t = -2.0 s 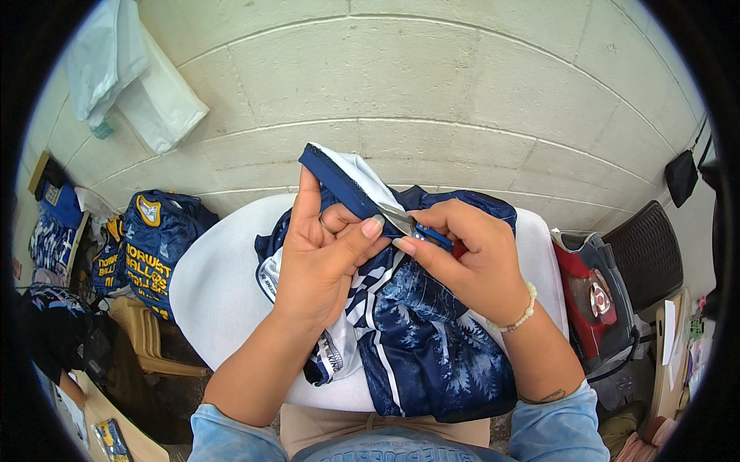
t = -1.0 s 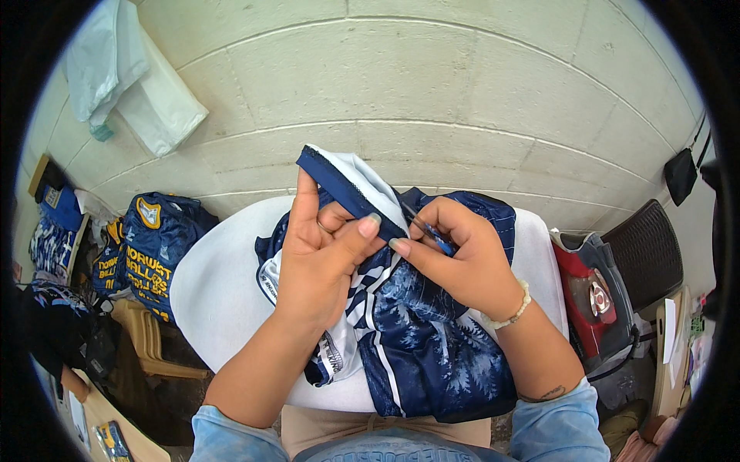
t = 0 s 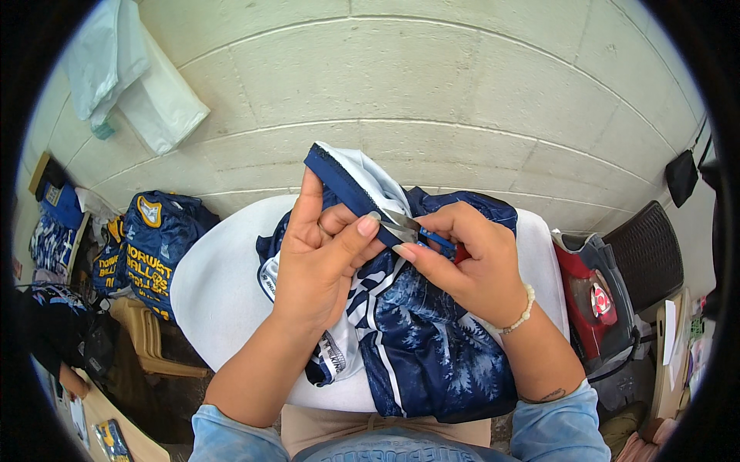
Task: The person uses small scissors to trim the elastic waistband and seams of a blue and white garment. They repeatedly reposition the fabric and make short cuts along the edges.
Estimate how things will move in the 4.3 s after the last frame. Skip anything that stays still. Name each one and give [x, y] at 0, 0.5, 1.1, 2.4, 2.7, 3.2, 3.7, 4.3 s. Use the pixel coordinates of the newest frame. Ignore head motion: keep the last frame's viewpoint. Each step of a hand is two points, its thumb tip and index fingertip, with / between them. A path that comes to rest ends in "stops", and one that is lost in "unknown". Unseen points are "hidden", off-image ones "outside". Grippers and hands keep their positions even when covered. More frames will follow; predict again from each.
navy and white patterned jersey: [393, 289] [396, 288] [396, 289] [394, 292] [393, 287] [389, 287] [388, 286] [384, 273]
small blue and red thread scissors: [423, 233] [422, 236] [430, 216] [480, 208] [478, 218] [408, 301] [408, 302] [398, 335]
left hand: [374, 219]/[328, 159] [374, 218]/[328, 160] [369, 218]/[326, 157] [317, 226]/[333, 165] [291, 197]/[333, 172] [301, 193]/[330, 183] [300, 193]/[332, 184] [260, 171]/[273, 226]
right hand: [405, 257]/[420, 230] [400, 254]/[423, 236] [418, 227]/[432, 211] [449, 200]/[447, 193] [441, 215]/[433, 203] [394, 317]/[383, 291] [396, 320]/[376, 296] [404, 341]/[388, 333]

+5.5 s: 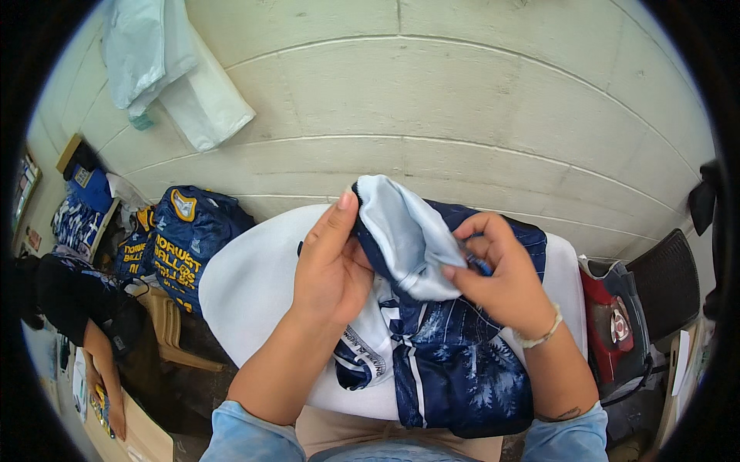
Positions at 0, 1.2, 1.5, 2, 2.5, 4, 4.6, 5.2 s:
small blue and red thread scissors: [475, 262] [465, 251] [461, 256] [461, 258] [461, 257] [479, 237] [465, 261] [464, 261]
left hand: [338, 194]/[373, 190] [410, 234]/[371, 171] [418, 247]/[382, 177] [421, 252]/[390, 178] [421, 250]/[391, 181] [406, 232]/[362, 173] [417, 248]/[370, 176] [422, 252]/[378, 178]
right hand: [446, 270]/[459, 236] [447, 275]/[463, 236] [446, 282]/[463, 244] [445, 280]/[459, 249] [447, 275]/[458, 253] [459, 256]/[479, 225] [446, 286]/[461, 251] [446, 285]/[460, 251]

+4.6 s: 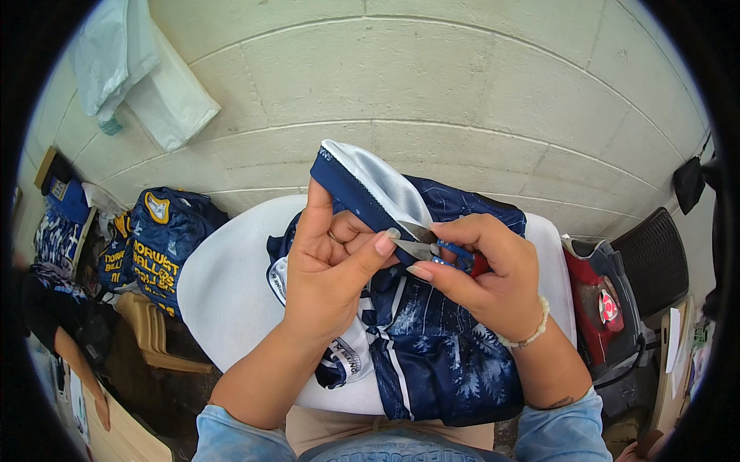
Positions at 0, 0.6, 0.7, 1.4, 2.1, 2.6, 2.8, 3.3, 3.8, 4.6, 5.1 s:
small blue and red thread scissors: [439, 247] [439, 247] [437, 247] [451, 256] [479, 248] [470, 260] [477, 258] [436, 239] [430, 241] [434, 241] [436, 249]
left hand: [386, 237]/[334, 162] [391, 240]/[342, 164] [390, 240]/[344, 162] [403, 243]/[345, 165] [356, 207]/[360, 182] [361, 211]/[351, 167] [377, 220]/[356, 169] [388, 230]/[348, 164] [385, 237]/[347, 165] [395, 239]/[356, 167] [375, 222]/[345, 163]
right hand: [421, 275]/[435, 237] [420, 274]/[434, 237] [420, 272]/[434, 237] [414, 268]/[438, 245] [458, 267]/[475, 255] [451, 281]/[464, 266] [453, 282]/[460, 258] [418, 266]/[429, 224] [417, 273]/[432, 233] [420, 264]/[434, 236] [416, 261]/[434, 251]

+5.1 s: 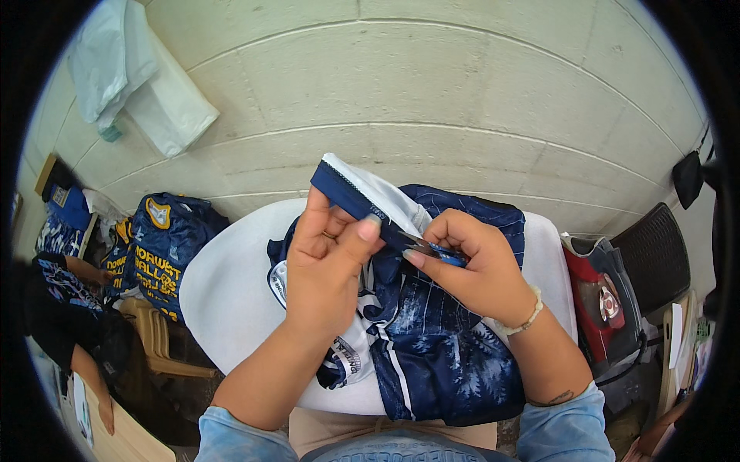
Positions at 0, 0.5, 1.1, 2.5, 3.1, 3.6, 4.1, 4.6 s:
small blue and red thread scissors: [432, 249] [425, 243] [428, 244] [427, 243] [428, 240] [440, 258] [459, 294] [449, 299]
left hand: [371, 224]/[341, 166] [370, 224]/[347, 168] [385, 235]/[366, 177] [366, 221]/[350, 175] [376, 228]/[360, 177] [403, 246]/[365, 174] [379, 222]/[380, 190] [363, 233]/[381, 214]
right hand: [413, 261]/[430, 252] [414, 272]/[425, 237] [409, 266]/[427, 240] [414, 266]/[428, 243] [416, 259]/[428, 241] [408, 275]/[430, 257] [441, 325]/[448, 306] [437, 328]/[443, 311]

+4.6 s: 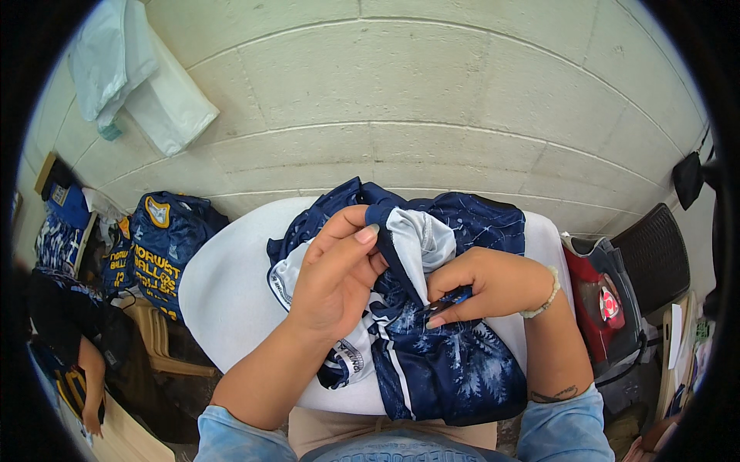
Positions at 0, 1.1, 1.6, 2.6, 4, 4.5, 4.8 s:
navy and white patterned jersey: [400, 296] [401, 298] [395, 287] [391, 304] [394, 293] [394, 261] [401, 266]
small blue and red thread scissors: [450, 299] [502, 216] [486, 199] [465, 353] [474, 270] [516, 194] [525, 186]
left hand: [364, 232]/[382, 213] [305, 232]/[320, 235] [269, 190]/[256, 204] [228, 181]/[226, 166] [419, 314]/[396, 261] [271, 200]/[298, 184] [302, 202]/[336, 193]
right hand: [437, 328]/[444, 310] [486, 223]/[459, 214] [466, 211]/[467, 185] [447, 369]/[477, 355] [423, 259]/[435, 253] [501, 208]/[507, 169] [508, 214]/[523, 173]

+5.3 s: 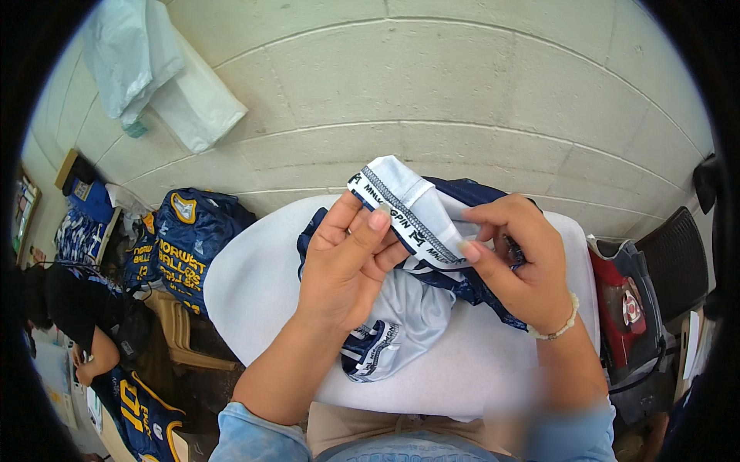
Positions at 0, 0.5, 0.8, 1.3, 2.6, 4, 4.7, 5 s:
navy and white patterned jersey: [422, 271] [425, 269] [433, 260] [407, 269] [427, 257] [428, 240] [416, 251] [416, 250]
small blue and red thread scissors: [511, 249] [508, 222] [520, 214] [539, 199] [608, 180] [451, 296] [537, 286] [523, 258]
left hand: [376, 212]/[387, 179] [379, 217]/[387, 180] [335, 203]/[353, 182] [326, 191]/[351, 185] [263, 197]/[281, 194] [388, 212]/[390, 176] [338, 195]/[316, 157] [383, 215]/[331, 159]
right hand: [471, 247]/[474, 223] [480, 224]/[486, 197] [495, 212]/[500, 194] [510, 198]/[509, 195] [586, 161]/[580, 167] [424, 296]/[429, 277] [512, 314]/[507, 308] [498, 276]/[500, 261]

